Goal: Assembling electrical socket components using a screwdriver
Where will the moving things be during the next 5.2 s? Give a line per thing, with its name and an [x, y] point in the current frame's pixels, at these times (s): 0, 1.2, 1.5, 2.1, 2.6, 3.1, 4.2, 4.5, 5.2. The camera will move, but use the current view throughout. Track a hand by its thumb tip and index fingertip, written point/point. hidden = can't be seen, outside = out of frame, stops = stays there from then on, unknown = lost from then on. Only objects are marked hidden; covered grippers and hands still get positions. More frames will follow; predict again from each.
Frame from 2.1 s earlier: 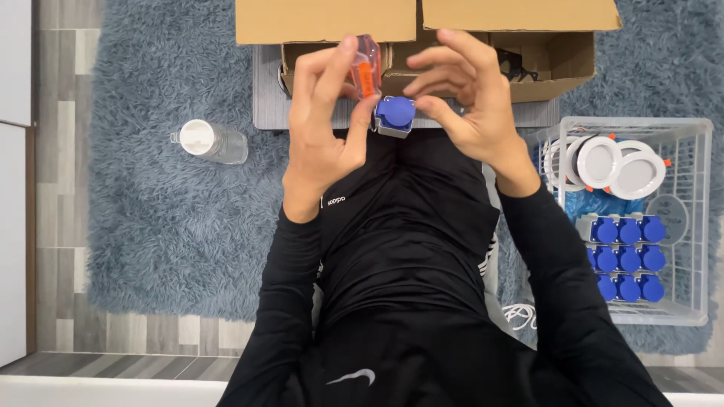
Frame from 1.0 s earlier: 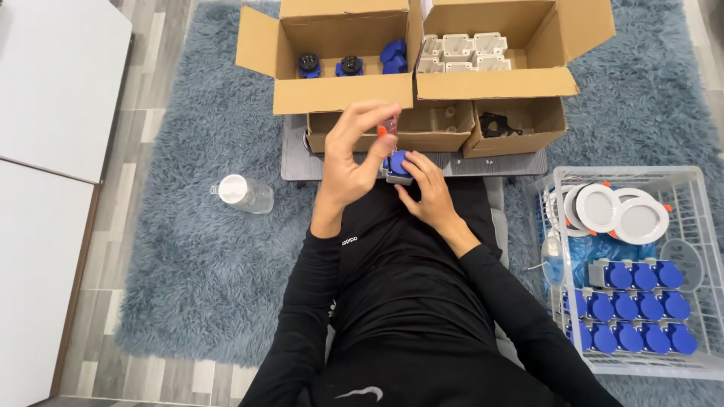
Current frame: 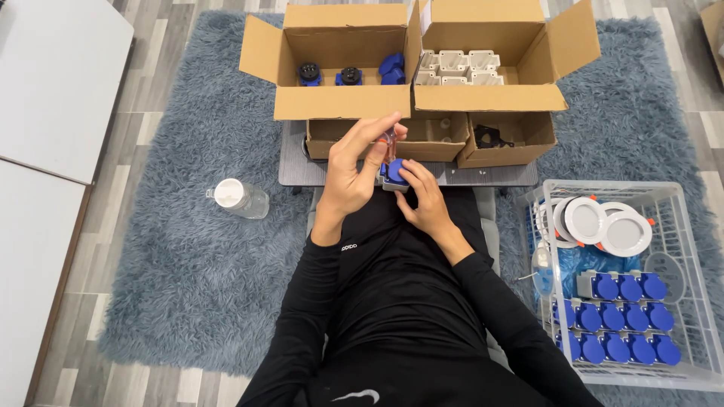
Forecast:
left hand: [390, 143]/[403, 116] [396, 151]/[392, 116] [383, 141]/[395, 114] [381, 142]/[395, 114] [386, 142]/[395, 112] stops

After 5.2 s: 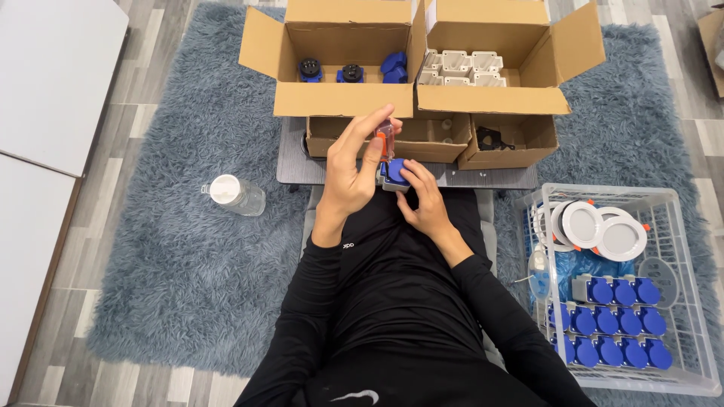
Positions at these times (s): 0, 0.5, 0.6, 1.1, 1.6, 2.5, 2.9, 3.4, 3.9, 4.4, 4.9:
orange-handled screwdriver: [386, 142] [388, 138] [389, 138] [394, 139] [391, 140] [331, 115] [342, 119] [336, 120] [318, 144] [335, 155] [336, 154]
left hand: [387, 139]/[398, 108] [397, 143]/[396, 110] [399, 145]/[398, 112] [408, 149]/[405, 115] [391, 136]/[401, 109] [345, 118]/[308, 89] [357, 122]/[328, 92] [350, 123]/[317, 91] [327, 144]/[252, 117] [343, 155]/[274, 122] [347, 155]/[278, 120]
right hand: [396, 189]/[400, 167] [396, 189]/[400, 168] [396, 189]/[399, 168] [396, 190]/[399, 168] [396, 189]/[399, 169] [396, 189]/[399, 169] [396, 190]/[398, 169] [395, 189]/[398, 169] [405, 176]/[409, 153] [412, 175]/[410, 163] [412, 176]/[411, 166]

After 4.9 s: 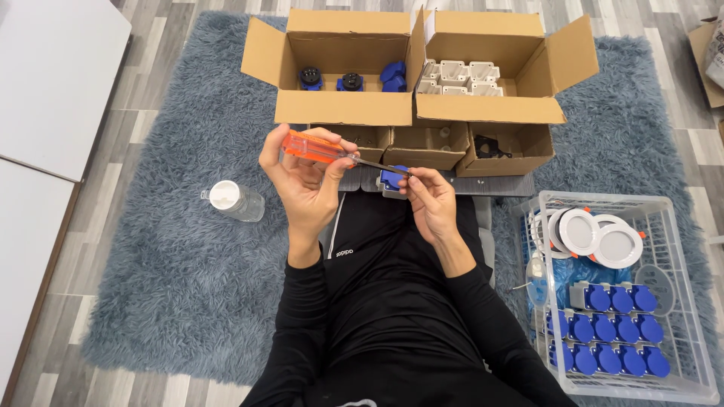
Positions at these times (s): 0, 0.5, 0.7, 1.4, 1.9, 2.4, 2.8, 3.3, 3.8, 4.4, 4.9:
orange-handled screwdriver: [339, 155] [340, 157] [340, 158] [358, 146] [367, 139] [379, 129] [379, 126] [380, 128] [383, 132] stops
left hand: [350, 157]/[283, 121] [351, 160]/[283, 121] [351, 160]/[285, 119] [375, 154]/[341, 106] [382, 150]/[351, 101] [397, 145]/[375, 95] [398, 131]/[386, 96] [398, 134]/[391, 100] [402, 137]/[393, 104] [392, 137]/[393, 104] [397, 139]/[390, 101]
right hand: [413, 179]/[411, 169] [412, 185]/[411, 178] [404, 189]/[402, 172] [403, 197]/[398, 170] [387, 195]/[404, 166] [386, 188]/[403, 161] stops

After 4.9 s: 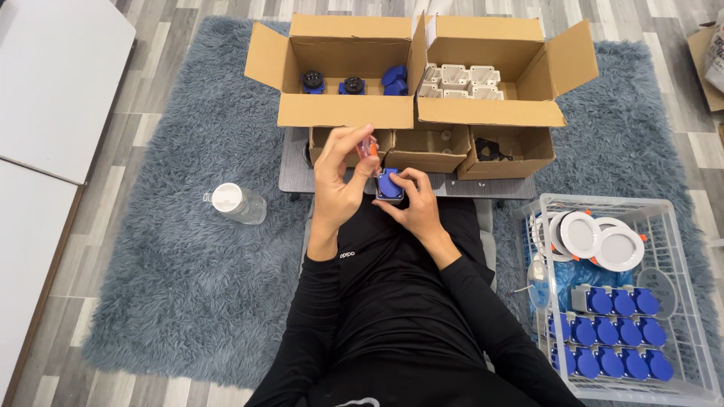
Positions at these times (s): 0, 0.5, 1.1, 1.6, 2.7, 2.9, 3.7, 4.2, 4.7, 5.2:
left hand: [381, 158]/[374, 123] [383, 157]/[374, 126] [376, 155]/[373, 125] [376, 158]/[379, 127] [369, 156]/[379, 128] [386, 166]/[379, 130] [389, 160]/[379, 126] [392, 163]/[377, 125] [371, 154]/[380, 124] [367, 153]/[375, 122]

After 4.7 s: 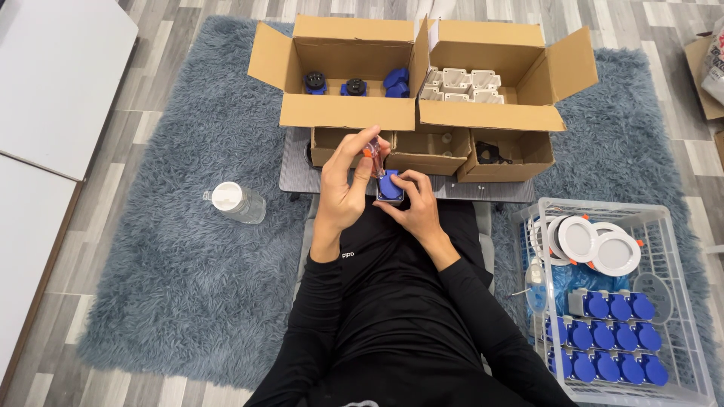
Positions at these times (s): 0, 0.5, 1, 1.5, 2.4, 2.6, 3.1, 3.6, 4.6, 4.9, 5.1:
left hand: [374, 156]/[384, 127] [370, 155]/[379, 125] [370, 155]/[379, 125] [374, 155]/[378, 126] [371, 156]/[380, 127] [378, 160]/[379, 128] [380, 160]/[385, 128] [391, 163]/[383, 128] stops

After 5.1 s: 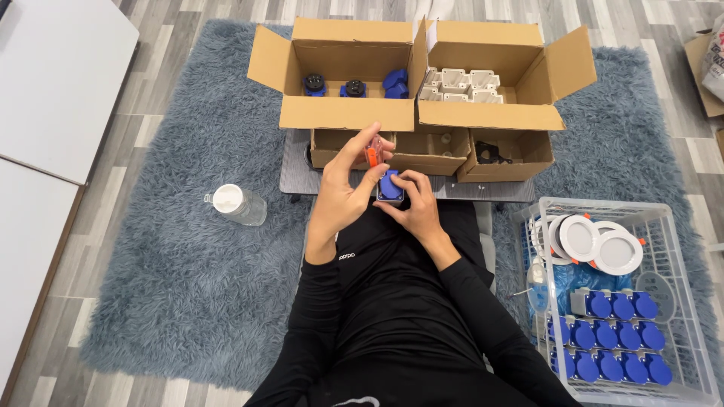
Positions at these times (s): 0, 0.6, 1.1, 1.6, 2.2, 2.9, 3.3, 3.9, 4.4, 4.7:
orange-handled screwdriver: [374, 157] [388, 202] [399, 242] [401, 255] [397, 260] [399, 293] [367, 268] stops
left hand: [387, 166]/[380, 123] [401, 221]/[404, 186] [398, 258]/[410, 250] [397, 282]/[407, 267] [394, 283]/[404, 269] [393, 320]/[417, 302] [387, 227]/[388, 214] [380, 187]/[390, 172] [392, 202]/[391, 179] [398, 221]/[396, 192]
right hand: [377, 200]/[392, 177] [382, 201]/[393, 181] [378, 203]/[391, 175] [377, 202]/[392, 176] [376, 202]/[391, 176] [376, 200]/[392, 173] [382, 204]/[405, 170] [386, 217]/[407, 181] [408, 212]/[412, 174] [409, 204]/[410, 175]

